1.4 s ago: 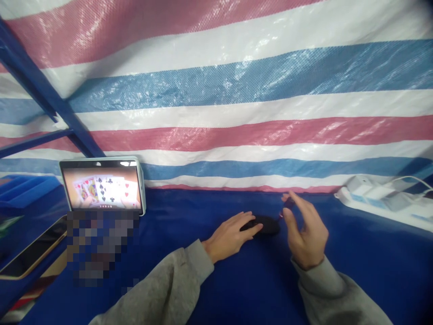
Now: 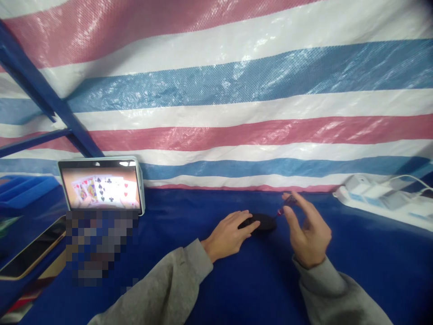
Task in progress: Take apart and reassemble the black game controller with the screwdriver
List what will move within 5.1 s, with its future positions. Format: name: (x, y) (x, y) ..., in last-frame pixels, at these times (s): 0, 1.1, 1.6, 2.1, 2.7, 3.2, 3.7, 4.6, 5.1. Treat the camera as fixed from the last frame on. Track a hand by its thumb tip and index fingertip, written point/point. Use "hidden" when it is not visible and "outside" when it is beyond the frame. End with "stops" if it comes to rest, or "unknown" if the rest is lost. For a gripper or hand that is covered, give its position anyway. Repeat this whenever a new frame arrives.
small screwdriver with red and clear handle: (282, 209) (283, 210) (284, 204) (283, 205) (285, 210) (261, 232) (253, 244) stops
black mouse-shaped controller top shell: hidden hidden hidden hidden hidden (249, 210) (244, 209) (251, 218) (253, 218)
black mouse-shaped controller base: (258, 223) (258, 222) (258, 222) (258, 222) (256, 220) (250, 216) (244, 216) (251, 227) (253, 226)
left hand: (250, 234)/(260, 225) (250, 233)/(260, 224) (250, 234)/(260, 224) (249, 233)/(261, 224) (247, 230)/(258, 221) (240, 222)/(249, 209) (236, 209)/(240, 202) (241, 219)/(245, 212) (241, 217)/(245, 217)
right hand: (286, 208)/(292, 193) (286, 207)/(291, 194) (281, 207)/(290, 190) (281, 207)/(294, 186) (285, 208)/(303, 189) (265, 220)/(267, 215) (267, 244)/(263, 242) (256, 227)/(256, 212) (256, 227)/(256, 212)

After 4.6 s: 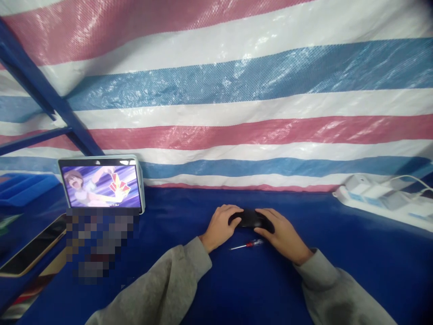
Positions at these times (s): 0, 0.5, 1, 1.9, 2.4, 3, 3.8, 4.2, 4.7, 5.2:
black mouse-shaped controller top shell: (250, 218) (252, 217) (251, 218) (252, 218) (252, 218) (252, 219) (251, 210) (249, 207) stops
left hand: (241, 218)/(245, 212) (241, 216)/(244, 217) (240, 217)/(243, 220) (239, 218)/(244, 219) (237, 218)/(244, 219) (246, 225)/(248, 213) (241, 214)/(243, 203) (235, 206)/(237, 199) (240, 221)/(241, 216) (247, 220)/(248, 216)
right hand: (256, 226)/(255, 211) (255, 226)/(255, 211) (256, 226)/(255, 212) (256, 226)/(255, 211) (255, 226)/(255, 211) (255, 226)/(255, 211) (262, 215)/(259, 205) (266, 214)/(260, 201) (264, 216)/(259, 207) (263, 219)/(259, 207)

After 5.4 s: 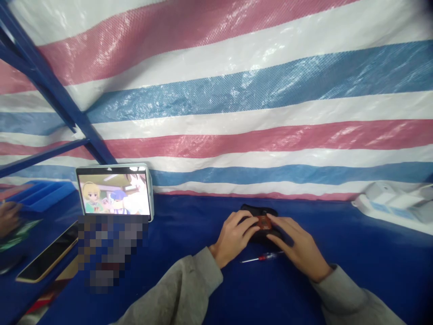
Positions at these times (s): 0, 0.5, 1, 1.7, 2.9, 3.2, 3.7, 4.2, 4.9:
right hand: (272, 234)/(269, 216) (276, 231)/(274, 217) (275, 230)/(273, 216) (276, 231)/(272, 217) (276, 231)/(271, 215) (276, 231)/(272, 215) (278, 228)/(278, 234) (272, 234)/(270, 218) (275, 232)/(272, 216)

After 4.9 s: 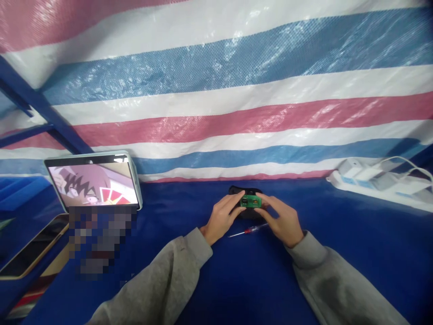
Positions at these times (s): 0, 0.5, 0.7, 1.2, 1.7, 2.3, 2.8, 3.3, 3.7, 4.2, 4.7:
black mouse-shaped controller top shell: (246, 191) (246, 191) (246, 191) (246, 191) (246, 191) (246, 191) (246, 191) (246, 191) (247, 195) (256, 190) (252, 201)
green and brown circuit board: (251, 202) (250, 202) (250, 202) (250, 201) (250, 202) (251, 203) (248, 203) (247, 211) (247, 211) (247, 211) hidden
left hand: (245, 210)/(246, 193) (244, 209)/(245, 193) (243, 209)/(245, 194) (244, 209)/(245, 194) (243, 208)/(244, 194) (248, 214)/(245, 192) (242, 207)/(242, 199) (241, 213)/(243, 208) (242, 212)/(241, 209) (241, 207)/(240, 193) (247, 211)/(242, 190)
right hand: (258, 208)/(256, 195) (257, 208)/(256, 194) (257, 209)/(256, 195) (257, 208)/(256, 194) (257, 208)/(256, 194) (260, 206)/(262, 213) (265, 203)/(260, 200) (265, 200)/(260, 196) (262, 203)/(257, 199) (266, 196)/(271, 197) (269, 194)/(267, 200)

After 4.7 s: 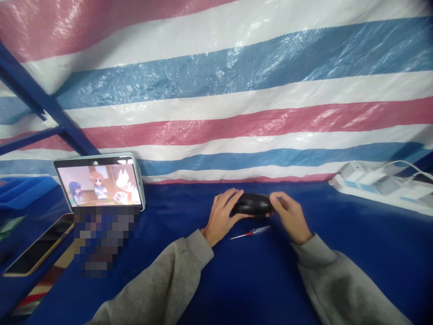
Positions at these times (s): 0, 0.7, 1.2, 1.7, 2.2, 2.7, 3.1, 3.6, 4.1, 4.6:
black mouse-shaped controller top shell: (253, 203) (253, 207) (253, 211) (251, 211) (251, 211) (250, 211) (250, 212) (250, 212) stops
left hand: (248, 214)/(244, 192) (250, 220)/(246, 195) (249, 224)/(245, 194) (248, 223)/(245, 195) (249, 223)/(247, 197) (248, 223)/(247, 198) (249, 223)/(247, 198) (249, 223)/(247, 199) (249, 223)/(247, 200) (248, 215)/(244, 198)
right hand: (270, 197)/(269, 203) (257, 216)/(256, 195) (257, 219)/(255, 201) (257, 218)/(249, 203) (256, 218)/(247, 203) (255, 218)/(247, 203) (255, 218)/(247, 204) (255, 218)/(247, 204) (255, 218)/(247, 204) (261, 214)/(252, 200)

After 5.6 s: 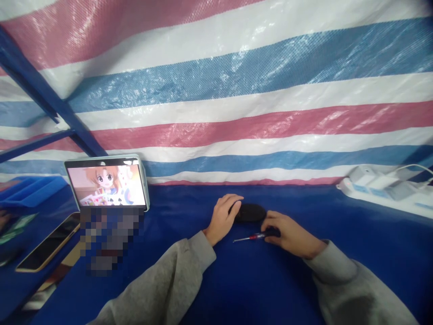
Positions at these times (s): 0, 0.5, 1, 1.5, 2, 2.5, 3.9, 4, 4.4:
small screwdriver with red and clear handle: (254, 237) (261, 207) (260, 207) (260, 206) (263, 205) (273, 196) (272, 199) stops
left hand: (239, 202)/(245, 200) (241, 205)/(245, 204) (240, 204)/(241, 204) (244, 207)/(243, 208) (247, 210)/(245, 203) (250, 217)/(256, 207) (253, 221)/(258, 211) stops
right hand: (266, 237)/(262, 234) (271, 211)/(270, 209) (271, 211)/(270, 206) (271, 208)/(270, 203) (275, 204)/(275, 200) (273, 190)/(274, 189) (273, 203)/(277, 191) stops

